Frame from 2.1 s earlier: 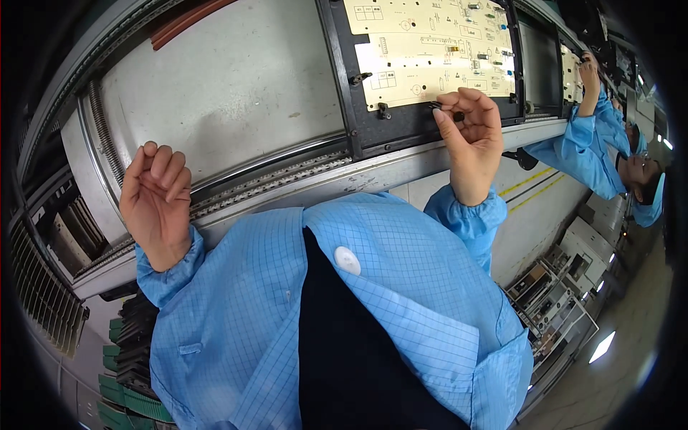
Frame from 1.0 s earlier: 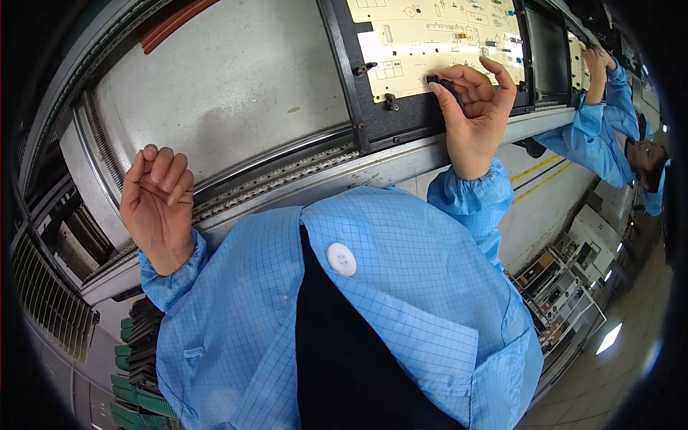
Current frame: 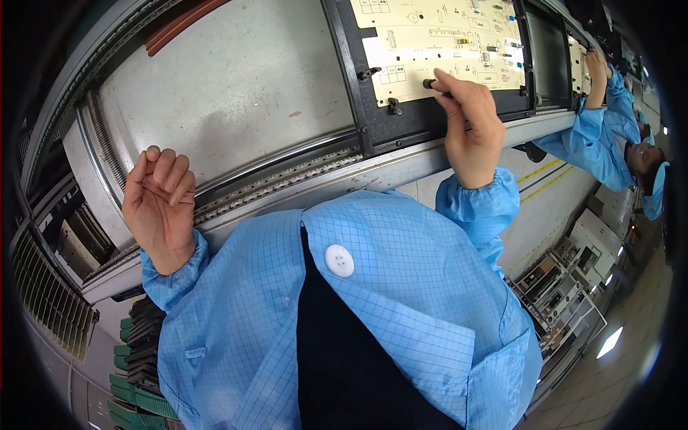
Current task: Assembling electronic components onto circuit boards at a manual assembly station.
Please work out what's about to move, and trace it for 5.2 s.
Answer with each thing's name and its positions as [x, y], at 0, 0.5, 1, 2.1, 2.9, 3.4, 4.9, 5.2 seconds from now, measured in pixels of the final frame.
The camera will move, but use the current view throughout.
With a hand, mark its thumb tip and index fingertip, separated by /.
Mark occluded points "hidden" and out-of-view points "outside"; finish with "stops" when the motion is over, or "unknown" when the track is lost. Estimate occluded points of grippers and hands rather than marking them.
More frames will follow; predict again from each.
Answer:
black cylindrical capacitor: [450, 86] [455, 82] [446, 75] [430, 22] hidden hidden hidden hidden
black carrier with populated circuit board: [445, 35] [445, 35] [445, 35] [445, 35] [479, 33] [534, 52] [578, 79] [578, 79]
left hand: [142, 158]/[153, 157] [144, 156]/[153, 157] [146, 154]/[155, 157] [149, 160]/[160, 159] [160, 148]/[170, 151] [154, 142]/[163, 145] [218, 99]/[234, 106] [218, 102]/[241, 89]
right hand: [448, 97]/[445, 72] [452, 87]/[489, 54] [439, 83]/[487, 45] [435, 23]/[436, 15] [394, 56]/[407, 12] [435, 64]/[455, 18] outside [348, 66]/[314, 60]

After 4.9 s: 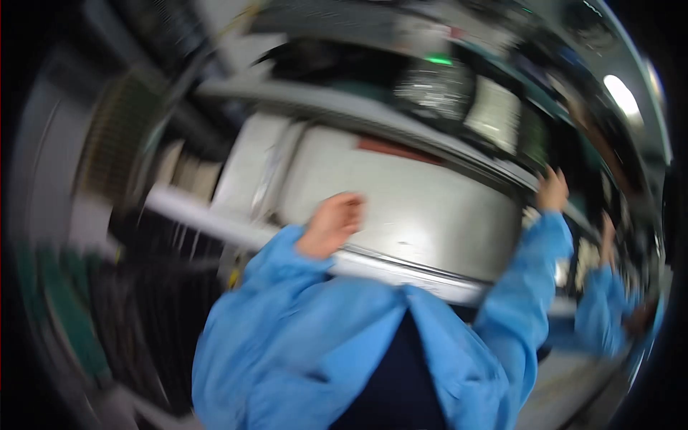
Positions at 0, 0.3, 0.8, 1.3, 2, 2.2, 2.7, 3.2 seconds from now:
black carrier tray with cutouts: hidden [141, 355] [141, 355] [154, 349] [150, 312] [152, 310] [163, 297] [333, 190]
left hand: [353, 195]/[358, 203] [359, 194]/[370, 197] [186, 413]/[187, 425] [206, 415]/[203, 414] [130, 325]/[119, 312] [143, 314]/[134, 301] [169, 381]/[160, 364] [218, 327]/[225, 246]
right hand: [536, 174]/[542, 165] [412, 223]/[397, 212] [392, 225]/[381, 220] [397, 229]/[387, 225] [393, 231]/[393, 230] [394, 229]/[391, 228] [391, 309]/[369, 279] [473, 242]/[452, 209]

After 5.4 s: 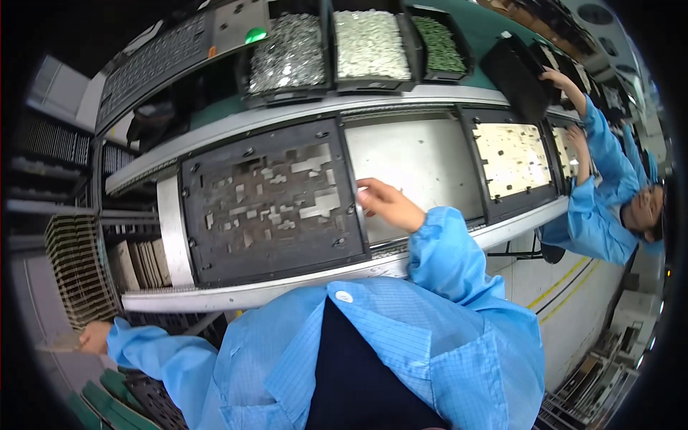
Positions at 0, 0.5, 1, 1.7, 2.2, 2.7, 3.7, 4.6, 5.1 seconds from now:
black carrier tray with cutouts: [271, 201] [282, 198] [291, 201] stops
cream circuit board: [61, 344] [62, 171] [277, 174] [292, 192] stops
left hand: [79, 335]/[83, 338] [84, 294]/[80, 286] [195, 186]/[189, 161] [221, 190]/[213, 163] [227, 192]/[221, 164] [247, 200]/[236, 169] [220, 167]/[218, 156] [224, 235]/[213, 214] [234, 235]/[233, 226]
right hand: [360, 192]/[353, 186] [353, 217]/[345, 183] [387, 139]/[382, 105] [373, 157]/[368, 120] [376, 154]/[371, 126] [379, 143]/[378, 120] [324, 133]/[316, 120] [397, 194]/[385, 179] [399, 196]/[396, 186]

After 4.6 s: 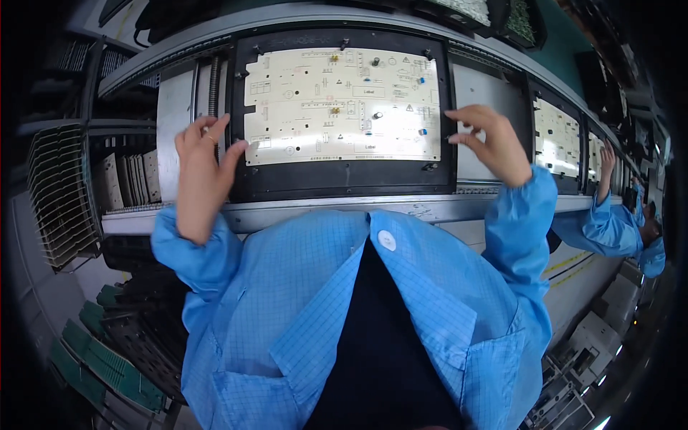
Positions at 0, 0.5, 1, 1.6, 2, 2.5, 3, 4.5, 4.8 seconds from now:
bunch of small metal terminals: hidden hidden hidden hidden hidden hidden [336, 81] [325, 104] [325, 104]
left hand: [241, 140]/[231, 113] [254, 142]/[254, 131] [247, 170]/[256, 160] [363, 8]/outside outside outside [338, 75]/[339, 70] outside [333, 43]/[337, 35]
right hand: [456, 135]/[447, 115] [454, 137]/[453, 127] [436, 174]/[440, 159] [444, 156]/[447, 150] [485, 61]/[481, 52] outside outside outside [348, 86]/[340, 76]

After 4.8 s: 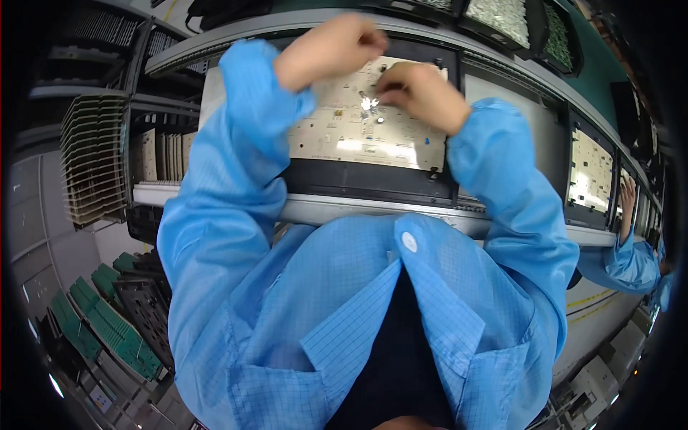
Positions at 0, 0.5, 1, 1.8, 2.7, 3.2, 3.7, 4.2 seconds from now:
left hand: [377, 51]/[381, 45] [350, 91]/[355, 87] [340, 61]/[343, 57] [407, 66]/[406, 62] [368, 72]/[370, 67] [352, 105]/[351, 102] [354, 94]/[358, 92] [354, 92]/[359, 90]
right hand: [388, 94]/[381, 84] [391, 101]/[389, 95] [440, 92]/[433, 93] [495, 96]/[488, 92] [491, 99]/[484, 95] [431, 69]/[439, 52] [434, 66]/[444, 50] [379, 107]/[382, 100]

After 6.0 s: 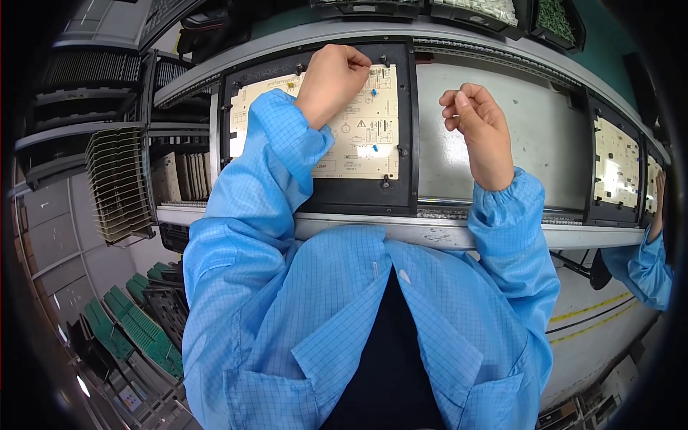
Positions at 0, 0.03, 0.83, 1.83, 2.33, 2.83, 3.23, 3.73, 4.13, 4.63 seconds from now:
left hand: [364, 70]/[364, 66] [364, 70]/[364, 67] [325, 72]/[328, 63] [330, 125]/[329, 118] [325, 124]/[324, 122] [314, 111]/[312, 108] [372, 126]/[377, 120] [380, 126]/[385, 123] [345, 95]/[348, 83] [326, 131]/[325, 124]
right hand: [459, 93]/[452, 94] [459, 94]/[452, 95] [461, 93]/[456, 86] [408, 67]/[418, 49] [352, 104]/[345, 97] [429, 92]/[429, 92] [447, 109]/[440, 110] [457, 106]/[452, 105] [450, 110]/[448, 105] [410, 121]/[418, 101]

